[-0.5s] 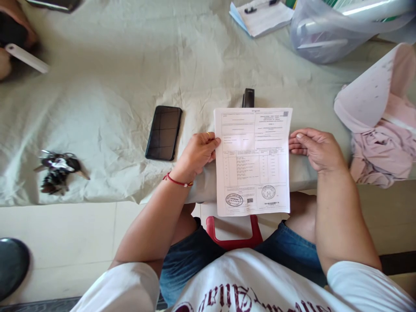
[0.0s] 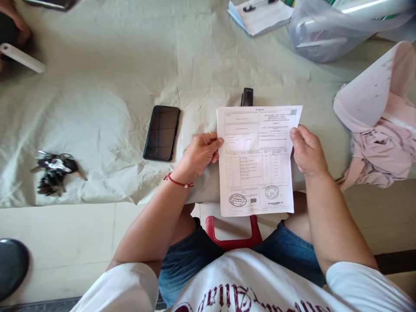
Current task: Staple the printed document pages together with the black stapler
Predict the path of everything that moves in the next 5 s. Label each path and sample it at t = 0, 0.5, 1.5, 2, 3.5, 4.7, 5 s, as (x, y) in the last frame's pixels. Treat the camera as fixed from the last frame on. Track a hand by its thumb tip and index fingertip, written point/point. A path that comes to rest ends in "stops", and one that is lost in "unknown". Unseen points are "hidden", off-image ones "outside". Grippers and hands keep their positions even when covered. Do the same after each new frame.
stack of printed document pages: (257, 160) (257, 164) (268, 182) (275, 179) (271, 180) (263, 182) (263, 178)
left hand: (227, 140)/(221, 148) (221, 137)/(220, 144) (235, 142)/(232, 149) (248, 139)/(248, 145) (248, 138)/(246, 149) (243, 143)/(240, 151) (243, 141)/(238, 148)
right hand: (291, 129)/(276, 127) (286, 133)/(280, 137) (288, 133)/(285, 119) (265, 136)/(255, 130) (255, 139)/(245, 133) (258, 130)/(255, 134) (265, 118)/(255, 109)

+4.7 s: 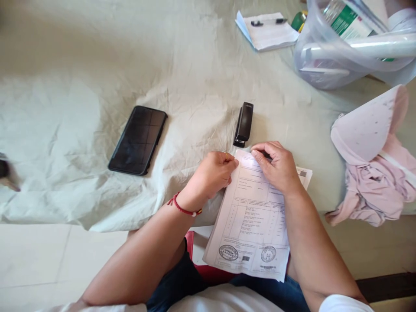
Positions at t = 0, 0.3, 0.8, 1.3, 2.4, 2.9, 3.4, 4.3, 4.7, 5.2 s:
stack of printed document pages: (255, 212) (255, 209) (252, 206) (251, 204) (249, 203) (250, 207) (249, 207) (250, 172) (266, 148) (262, 146)
black stapler: (244, 124) (244, 124) (244, 124) (244, 131) (242, 132) (242, 132) (242, 133) hidden hidden hidden
left hand: (237, 162)/(232, 172) (236, 161)/(230, 171) (234, 158)/(228, 164) (233, 159)/(228, 165) (230, 161)/(226, 165) (231, 160)/(226, 166) (238, 169)/(227, 176) (216, 128)/(209, 132) (233, 132)/(227, 142) (236, 134)/(229, 132)
right hand: (254, 150)/(251, 154) (264, 140)/(254, 128) (249, 140)/(231, 129) (247, 148)/(231, 136) (253, 160)/(238, 144) (252, 163)/(237, 147) (251, 155)/(237, 143) (287, 148)/(280, 144) (293, 140)/(293, 134) (289, 146)/(293, 134)

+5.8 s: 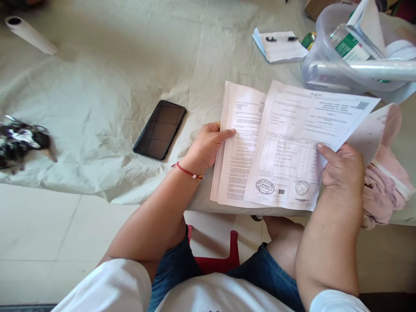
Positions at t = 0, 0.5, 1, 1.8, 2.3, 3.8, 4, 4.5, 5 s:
stack of printed document pages: (283, 146) (273, 149) (273, 151) (276, 151) stops
left hand: (240, 131)/(235, 132) (245, 132)/(238, 131) (241, 124)/(236, 132) (234, 125)/(231, 128) (235, 126)/(220, 112) (237, 128)/(234, 134) (237, 127)/(234, 134) (234, 126)/(231, 134) (234, 126)/(229, 134)
right hand: (314, 146)/(321, 136) (300, 148)/(306, 138) (295, 149)/(300, 138) (298, 147)/(305, 138) (298, 147)/(305, 138) (296, 147)/(304, 137) (295, 147)/(303, 136) (298, 147)/(307, 134) (302, 148)/(311, 135)

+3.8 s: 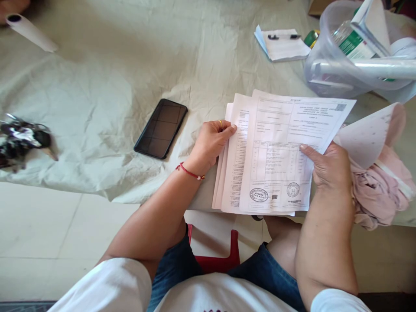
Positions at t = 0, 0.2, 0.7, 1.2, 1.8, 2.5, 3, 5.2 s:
stack of printed document pages: (278, 153) (277, 153) (278, 152) (279, 152) (277, 154) (275, 153) (270, 156) (286, 153)
left hand: (238, 127)/(235, 134) (238, 126)/(234, 133) (235, 125)/(232, 134) (235, 125)/(229, 133) (235, 124)/(227, 132) (235, 127)/(227, 131) (238, 126)/(224, 132) unknown
right hand: (297, 147)/(305, 137) (297, 147)/(304, 135) (299, 147)/(309, 134) (303, 148)/(313, 135) (302, 149)/(312, 135) (303, 148)/(311, 138) (296, 149)/(302, 140) (317, 150)/(328, 137)

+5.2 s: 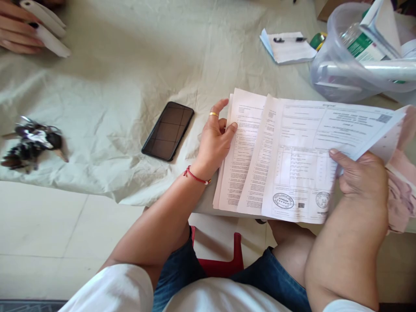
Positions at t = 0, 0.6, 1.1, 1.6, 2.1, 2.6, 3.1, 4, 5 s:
stack of printed document pages: (292, 156) (294, 157) (294, 157) (293, 159) (283, 157) (279, 160) (288, 154) (296, 157) (292, 155)
right hand: (326, 153)/(337, 140) (324, 152)/(338, 144) (326, 152)/(339, 145) (319, 151)/(331, 149) (312, 150)/(318, 146) (307, 153)/(314, 147) (315, 152)/(324, 145) (330, 155)/(340, 146) (326, 153)/(337, 149)

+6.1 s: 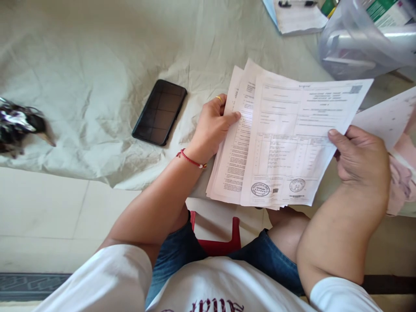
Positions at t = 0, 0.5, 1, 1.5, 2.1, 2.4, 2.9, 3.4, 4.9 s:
stack of printed document pages: (281, 137) (278, 140) (272, 137) (271, 135) (266, 135) (267, 135) (269, 136) (269, 135) (265, 135)
left hand: (243, 115)/(236, 108) (238, 117)/(239, 109) (236, 116)/(234, 110) (237, 114)/(240, 106) (240, 89)/(238, 110) (246, 103)/(245, 110) (249, 110)/(248, 111) (248, 109)/(249, 109) (244, 107)/(244, 108)
right hand: (321, 132)/(326, 126) (316, 126)/(321, 130) (303, 129)/(308, 122) (294, 131)/(303, 119) (289, 133)/(296, 122) (289, 133)/(295, 122) (290, 133)/(297, 120) (292, 132)/(299, 120) (290, 135)/(292, 128)

